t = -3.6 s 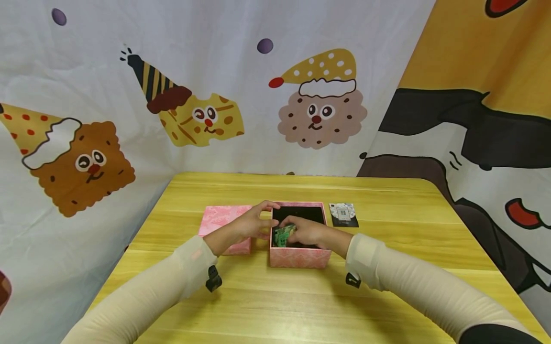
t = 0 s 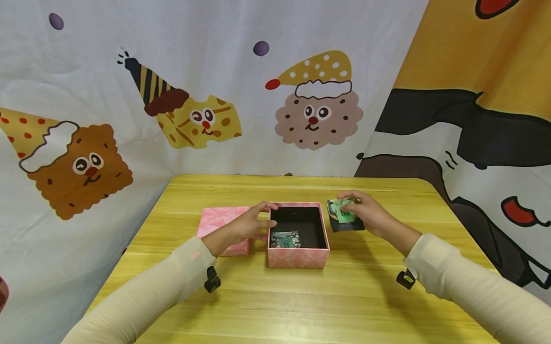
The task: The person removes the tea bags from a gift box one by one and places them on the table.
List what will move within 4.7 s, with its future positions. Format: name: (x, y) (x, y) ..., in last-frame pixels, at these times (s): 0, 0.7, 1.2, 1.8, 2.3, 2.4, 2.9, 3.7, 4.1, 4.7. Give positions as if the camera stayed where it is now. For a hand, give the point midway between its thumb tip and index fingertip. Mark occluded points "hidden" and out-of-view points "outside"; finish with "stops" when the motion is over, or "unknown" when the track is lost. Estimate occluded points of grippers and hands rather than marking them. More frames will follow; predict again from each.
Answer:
black tea bag with light green label: (344, 214) (344, 234) (344, 238) (346, 243) (342, 248) stops
right hand: (340, 203) (342, 221) (343, 231) (345, 236) (345, 232) (344, 229) (335, 219) (326, 209) (316, 207) (296, 210)

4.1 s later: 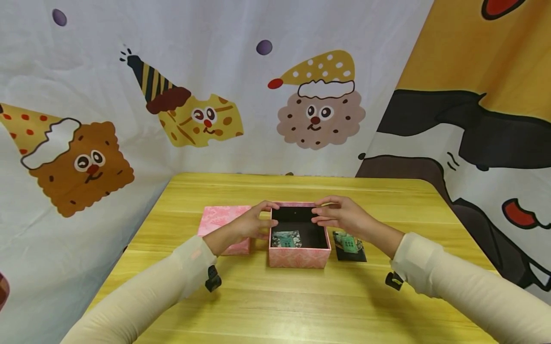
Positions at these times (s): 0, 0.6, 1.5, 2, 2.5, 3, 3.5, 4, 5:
black tea bag with teal label: (287, 240) (287, 240) (287, 240) (285, 235) (284, 236) (284, 235) (285, 234) (288, 232) (305, 225)
right hand: (318, 207) (298, 210) (285, 220) (283, 234) (281, 239) (280, 237) (282, 235) (283, 228) (299, 214)

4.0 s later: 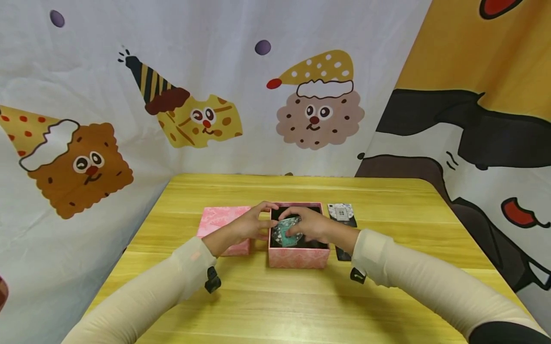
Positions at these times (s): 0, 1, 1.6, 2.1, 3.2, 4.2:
black tea bag with teal label: (288, 232) (305, 225) (320, 228) (332, 230) (353, 238) (357, 257)
right hand: (283, 228) (298, 214) (314, 214) (326, 216) (346, 224) (350, 243)

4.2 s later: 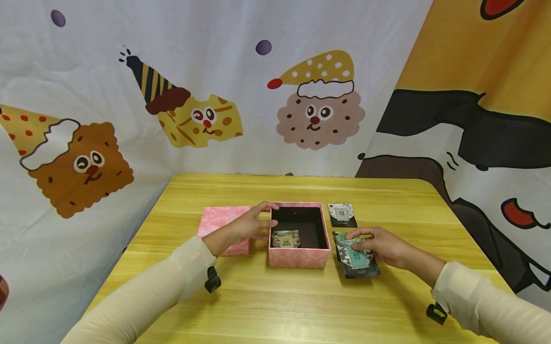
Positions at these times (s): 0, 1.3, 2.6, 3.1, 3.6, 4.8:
black tea bag with teal label: (357, 257) (358, 279) (359, 286) stops
right hand: (351, 243) (353, 267) (344, 235) (332, 223) (321, 219) (291, 219)

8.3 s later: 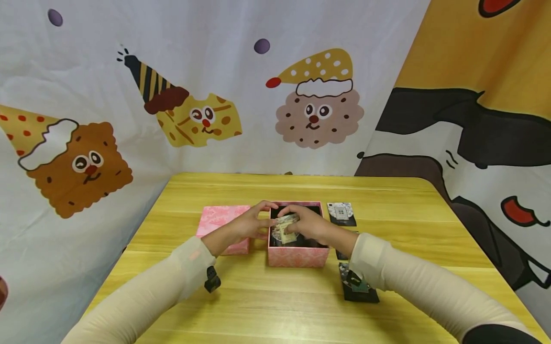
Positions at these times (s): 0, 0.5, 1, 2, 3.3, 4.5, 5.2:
black tea bag with pale yellow label: (287, 229) (291, 226) (300, 222) (324, 208) (354, 201) (374, 209) (374, 211)
right hand: (282, 225) (286, 219) (294, 212) (319, 196) (355, 192) (379, 198) (381, 203)

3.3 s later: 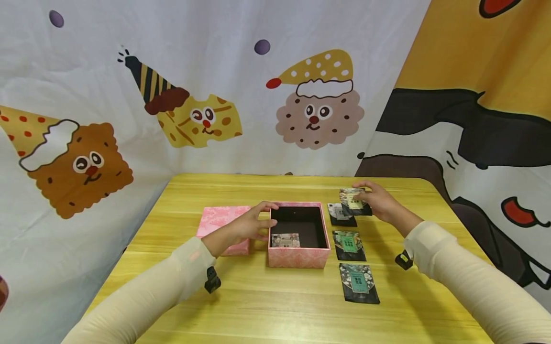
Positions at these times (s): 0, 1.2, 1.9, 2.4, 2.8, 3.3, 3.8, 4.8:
black tea bag with pale yellow label: (355, 202) (374, 210) (375, 212) stops
right hand: (355, 192) (380, 199) (381, 203) (383, 203) (378, 203) (367, 202) (351, 200) (320, 205)

